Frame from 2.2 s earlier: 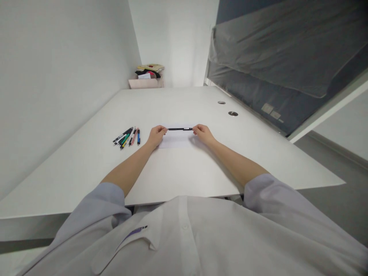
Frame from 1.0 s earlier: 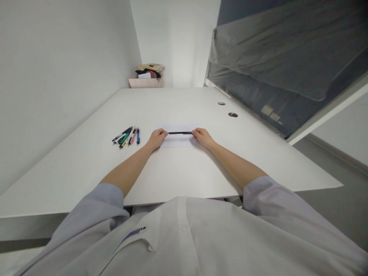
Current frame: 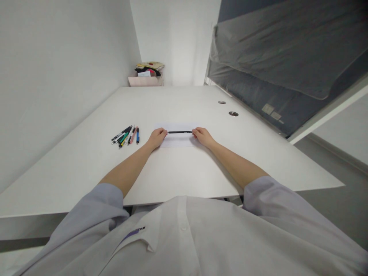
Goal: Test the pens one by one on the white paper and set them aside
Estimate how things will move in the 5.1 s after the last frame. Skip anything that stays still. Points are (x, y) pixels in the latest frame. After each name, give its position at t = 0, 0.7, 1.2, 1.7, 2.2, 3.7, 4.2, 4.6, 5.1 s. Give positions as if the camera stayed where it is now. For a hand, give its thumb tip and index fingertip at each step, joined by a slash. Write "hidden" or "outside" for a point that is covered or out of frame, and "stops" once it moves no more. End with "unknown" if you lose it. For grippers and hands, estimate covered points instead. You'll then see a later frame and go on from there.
left hand: (167, 131)/(166, 136) (166, 131)/(165, 137) (167, 131)/(166, 137) (166, 131)/(165, 136) (167, 131)/(168, 131) (175, 134)/(174, 138) (175, 136)/(176, 136) stops
right hand: (191, 129)/(193, 136) (192, 129)/(193, 136) (192, 129)/(194, 136) (192, 129)/(193, 136) (192, 130)/(192, 129) (185, 138)/(184, 140) (187, 137)/(184, 137) stops

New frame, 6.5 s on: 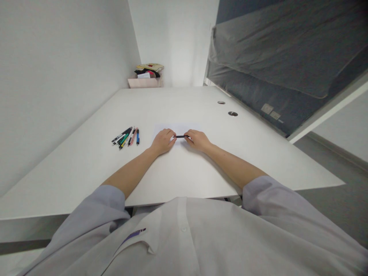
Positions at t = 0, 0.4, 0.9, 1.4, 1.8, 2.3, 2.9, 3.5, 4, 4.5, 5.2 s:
black pen barrel: (183, 136) (183, 137) (183, 136) (186, 135) (195, 130) (188, 134) stops
thin ink refill: hidden hidden hidden (176, 137) (174, 132) (180, 137) (180, 138) (181, 138) (181, 139) (185, 139) (187, 139)
left hand: (175, 138)/(176, 138) (175, 138)/(175, 138) (175, 138)/(175, 138) (172, 138)/(174, 139) (167, 135)/(168, 136) (171, 138)/(172, 139) (172, 139)/(173, 140) (171, 139)/(172, 140) (177, 141)/(177, 142) (175, 140)/(175, 141) (174, 138)/(175, 139)
right hand: (186, 138)/(183, 137) (185, 138)/(183, 137) (186, 138)/(183, 137) (189, 138)/(185, 136) (197, 132)/(193, 130) (192, 136)/(187, 134) (186, 138)/(183, 136) (188, 138)/(187, 139) (180, 140)/(179, 142) (184, 141)/(183, 142) (192, 132)/(191, 135)

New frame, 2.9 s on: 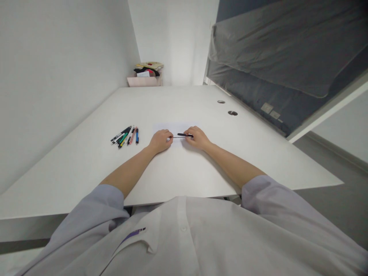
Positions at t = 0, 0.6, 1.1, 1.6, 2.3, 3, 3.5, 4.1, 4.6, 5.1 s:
left hand: (172, 138)/(173, 139) (171, 138)/(171, 139) (176, 140)/(176, 141) (174, 140)/(174, 141) (173, 137)/(175, 138) (173, 142)/(168, 133) unknown
right hand: (186, 138)/(182, 135) (188, 138)/(186, 139) (180, 140)/(179, 141) (183, 141)/(183, 142) (192, 131)/(190, 134) (187, 142)/(190, 131) stops

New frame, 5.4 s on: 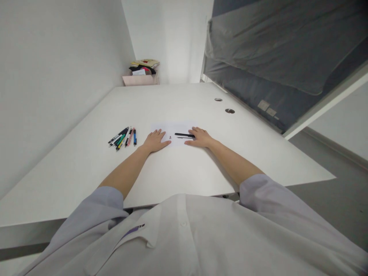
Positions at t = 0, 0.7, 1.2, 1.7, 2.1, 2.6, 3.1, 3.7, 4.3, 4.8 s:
left hand: (170, 141)/(165, 132) (169, 141)/(164, 133) (172, 139)/(171, 129) (180, 145)/(180, 136) (175, 142)/(176, 140) (174, 140)/(175, 142) (175, 141)/(176, 142) (175, 140)/(176, 142) (177, 139)/(179, 139) (172, 138)/(170, 138)
right hand: (184, 143)/(188, 131) (184, 143)/(187, 131) (184, 142)/(188, 131) (187, 139)/(181, 136) (186, 139)/(184, 139) (186, 138)/(184, 140) (184, 139)/(182, 141) stops

